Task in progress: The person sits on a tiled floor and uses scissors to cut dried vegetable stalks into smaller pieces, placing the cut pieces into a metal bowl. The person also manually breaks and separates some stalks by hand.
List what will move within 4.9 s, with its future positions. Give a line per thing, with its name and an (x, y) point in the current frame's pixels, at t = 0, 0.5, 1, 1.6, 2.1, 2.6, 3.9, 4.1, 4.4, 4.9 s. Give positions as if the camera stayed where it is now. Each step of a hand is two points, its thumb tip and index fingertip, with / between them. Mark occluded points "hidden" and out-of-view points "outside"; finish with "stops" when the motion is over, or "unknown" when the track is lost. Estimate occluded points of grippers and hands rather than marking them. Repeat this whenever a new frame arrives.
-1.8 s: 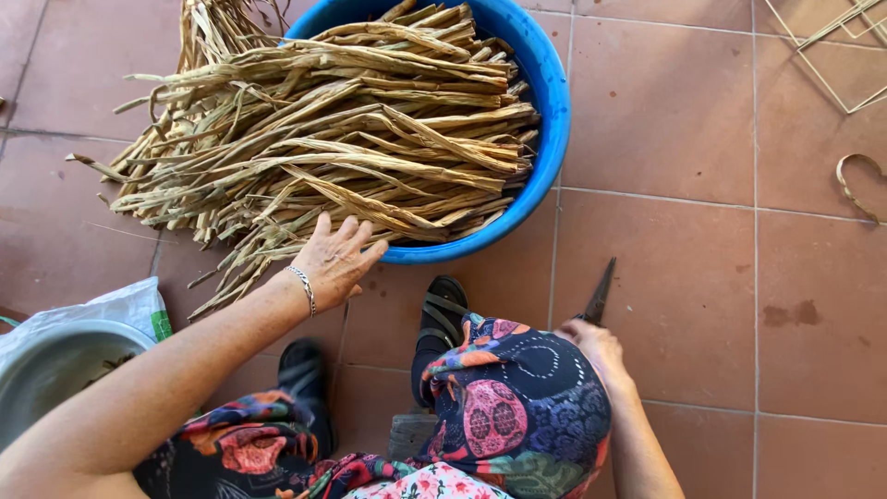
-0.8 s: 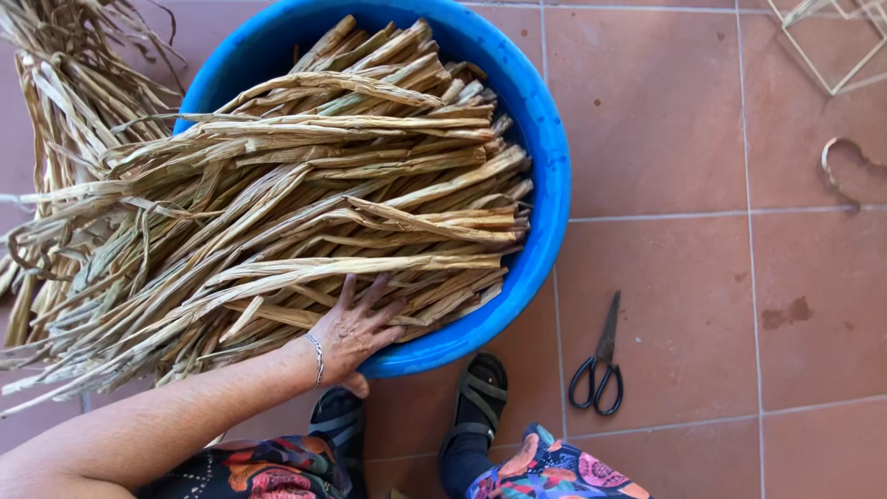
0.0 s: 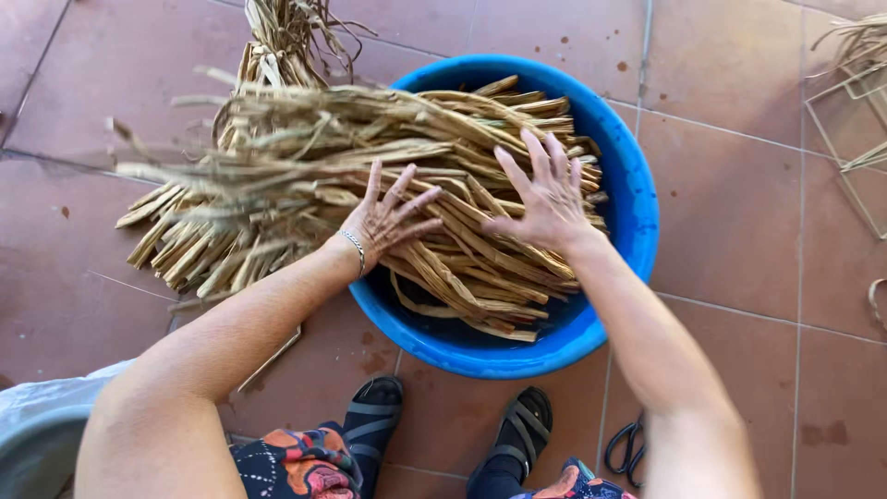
small bunch of dried stalks: hidden hidden hidden (479, 304) (591, 264) (680, 218) (699, 284) (747, 278) (740, 254) (618, 243)
large pile of dried stalks: (395, 187) (418, 179) (399, 159) (408, 182) stops
left hand: (388, 237)/(444, 219) (416, 252)/(449, 235) (423, 232)/(444, 219) (413, 298)/(450, 271) (573, 269)/(586, 220) (671, 224)/(671, 226) (559, 303)/(542, 305) (471, 282)/(485, 256) (497, 278)/(502, 271) (597, 207)/(599, 212)
right hand: (486, 224)/(501, 147) (461, 244)/(475, 197) (490, 227)/(492, 204) (502, 308)/(506, 296) (583, 284)/(611, 249) (720, 218)/(668, 211) outside outside outside (625, 207)/(609, 206)

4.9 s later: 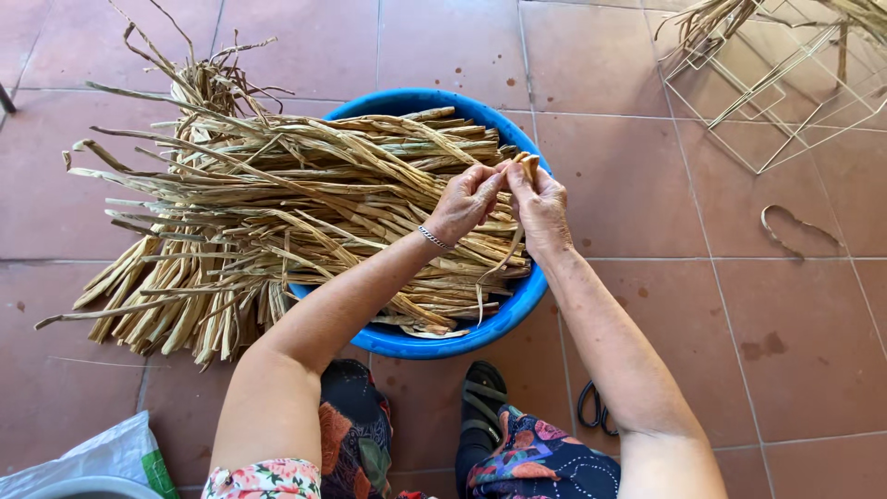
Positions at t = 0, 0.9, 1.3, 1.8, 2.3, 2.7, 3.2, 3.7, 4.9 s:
small bunch of dried stalks: (521, 201) (624, 205) (657, 173) (635, 197) (535, 189) (535, 195) (584, 181) (633, 213) (630, 176)
left hand: (500, 177)/(504, 183) (452, 249)/(448, 253) (437, 274)/(440, 274) (446, 218)/(444, 215) (512, 165)/(521, 178) (534, 163)/(533, 191) (534, 218)/(527, 230) (497, 257)/(488, 260) (425, 243)/(431, 243)
right hand: (513, 167)/(503, 172) (772, 173)/(761, 174) (810, 115)/(789, 133) (690, 108)/(679, 118) (532, 142)/(519, 144) (552, 131)/(537, 147) (650, 129)/(643, 134) (766, 170)/(759, 172) (791, 94)/(758, 106)

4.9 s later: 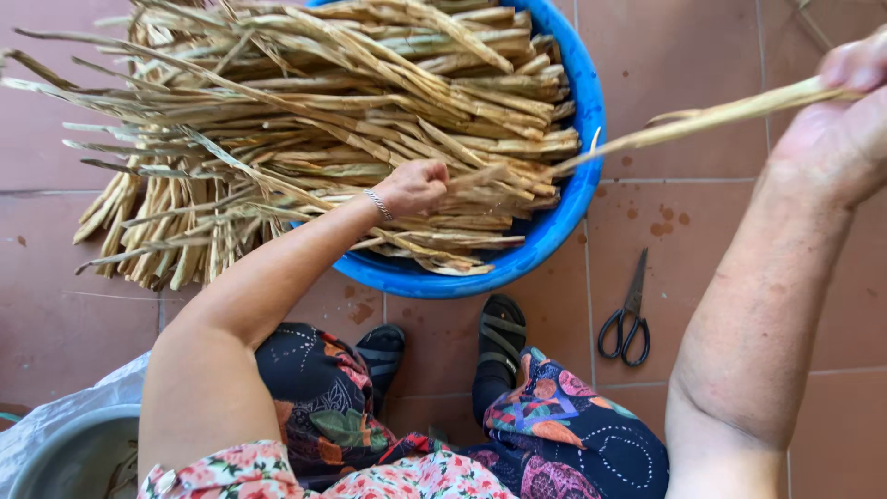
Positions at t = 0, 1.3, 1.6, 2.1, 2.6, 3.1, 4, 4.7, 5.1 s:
small bunch of dried stalks: (700, 121) (591, 116) (600, 118) (608, 140) (615, 156) (605, 98) (550, 149) (544, 149) (557, 151)
left hand: (440, 189)/(446, 189) (593, 111)/(581, 129) (583, 141)/(573, 156) (572, 175)/(560, 202) (551, 202)/(538, 231) (493, 142)/(492, 145) (452, 125)/(465, 109) (483, 134)/(478, 114) (505, 153)/(506, 157)
right hand: outside (651, 40)/(633, 45) (675, 41)/(664, 42) (712, 56)/(713, 50) (746, 65)/(747, 58) (662, 55)/(659, 37) (537, 160)/(539, 166) (536, 154)/(540, 146) (545, 143)/(554, 145)

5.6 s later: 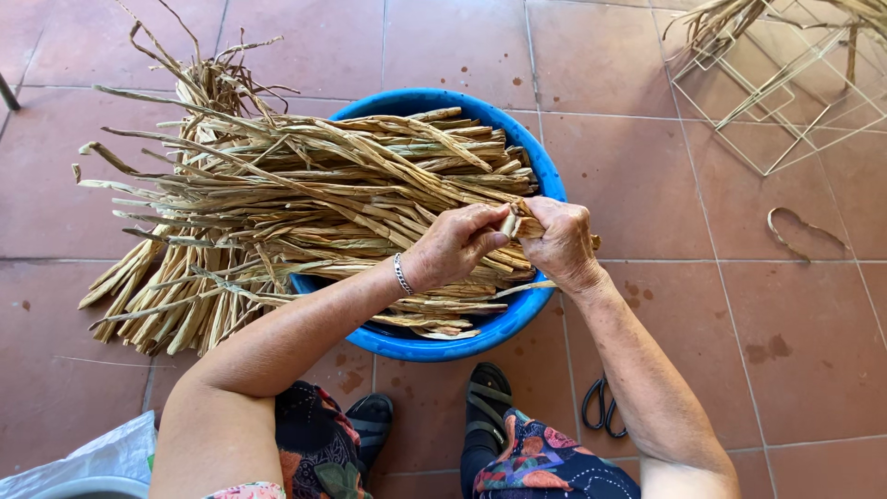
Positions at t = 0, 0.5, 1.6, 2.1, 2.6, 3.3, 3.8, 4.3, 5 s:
small bunch of dried stalks: (524, 225) (520, 224) (560, 236) (547, 231) (546, 223) (535, 233) (615, 249) (531, 244) (536, 253)
left hand: (503, 243)/(510, 213) (500, 229)/(493, 219) (457, 270)/(479, 265) (516, 221)/(520, 215) (516, 217)/(526, 220) (547, 216)/(545, 243) (520, 236)/(515, 259) (467, 249)/(471, 226) (489, 237)/(484, 241)
right hand: (506, 219)/(512, 203) (505, 222)/(512, 219) (602, 170)/(583, 168) (569, 170)/(560, 165) (576, 161)/(557, 156) (593, 150)/(583, 156) (617, 169)/(611, 158) (527, 251)/(520, 232) (525, 256)/(524, 242)

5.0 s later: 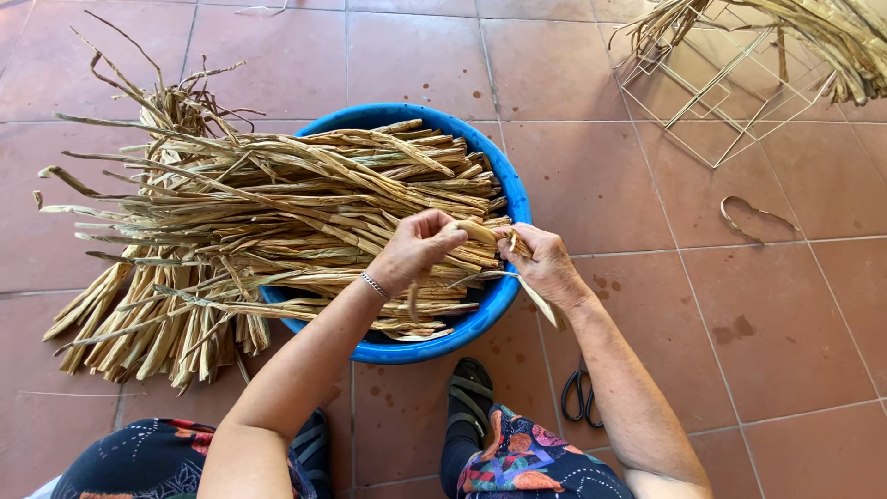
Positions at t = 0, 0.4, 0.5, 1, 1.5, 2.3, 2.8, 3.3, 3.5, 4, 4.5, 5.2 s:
small bunch of dried stalks: (506, 243) (516, 247) (517, 247) (519, 254) (564, 222) (556, 229) (502, 203) (407, 295) (411, 290) (438, 254) (478, 248) (467, 251)
large pile of dried stalks: (312, 215) (312, 215) (312, 215) (312, 215) (312, 215) (312, 215) (312, 215) (338, 216) (335, 216) (327, 213) stops
left hand: (461, 231)/(457, 235) (471, 240)/(470, 245) (472, 242)/(472, 240) (497, 259)/(499, 236) (471, 217)/(479, 203) (438, 255)/(445, 228) (434, 235)/(431, 224) (368, 309)/(367, 290) (372, 294)/(379, 278) (399, 260)/(401, 235) (499, 235)/(486, 243) (465, 255)/(457, 262)
right hand: (496, 245)/(494, 233) (503, 241)/(508, 236) (504, 242)/(508, 236) (504, 245)/(504, 238) (565, 198)/(566, 188) (656, 155)/(627, 171) (624, 130)/(580, 153) (446, 289)/(439, 275) (445, 279)/(440, 272) (462, 207)/(458, 209) (526, 185)/(514, 195) (500, 191)/(491, 200)

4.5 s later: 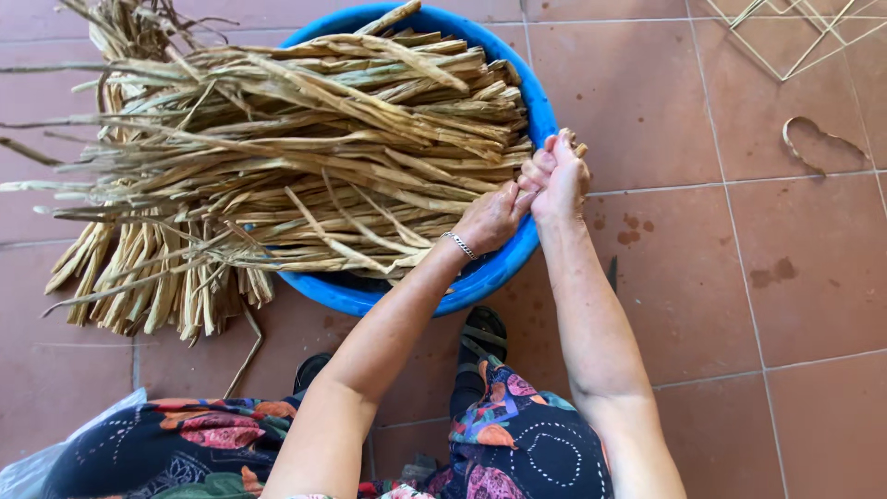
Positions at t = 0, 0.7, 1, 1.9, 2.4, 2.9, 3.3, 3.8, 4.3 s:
black-handled scissors: (613, 274) (613, 274) (613, 274) (613, 274) (613, 274) (636, 325) (626, 373) (656, 444) (656, 444)
small bunch of dried stalks: (506, 205) (492, 207) (515, 201) (572, 194) (699, 260) (690, 257) stops
single dried stalk: hidden hidden hidden hidden hidden hidden hidden (468, 219) (498, 222)
left hand: (532, 195)/(515, 201) (491, 216)/(481, 222) (482, 238)/(470, 242) (448, 175)/(438, 181) (506, 250)/(515, 238) (442, 274)/(444, 251) (430, 234)/(429, 231) (458, 231)/(461, 220) (508, 232)/(505, 238)
right hand: (569, 131)/(553, 145) (535, 133)/(523, 146) (608, 113)/(594, 127) (731, 188)/(720, 193) (719, 340)/(710, 338) (592, 345)/(627, 339) (608, 397)/(634, 393) (577, 308)/(575, 298) (519, 215)/(494, 212)

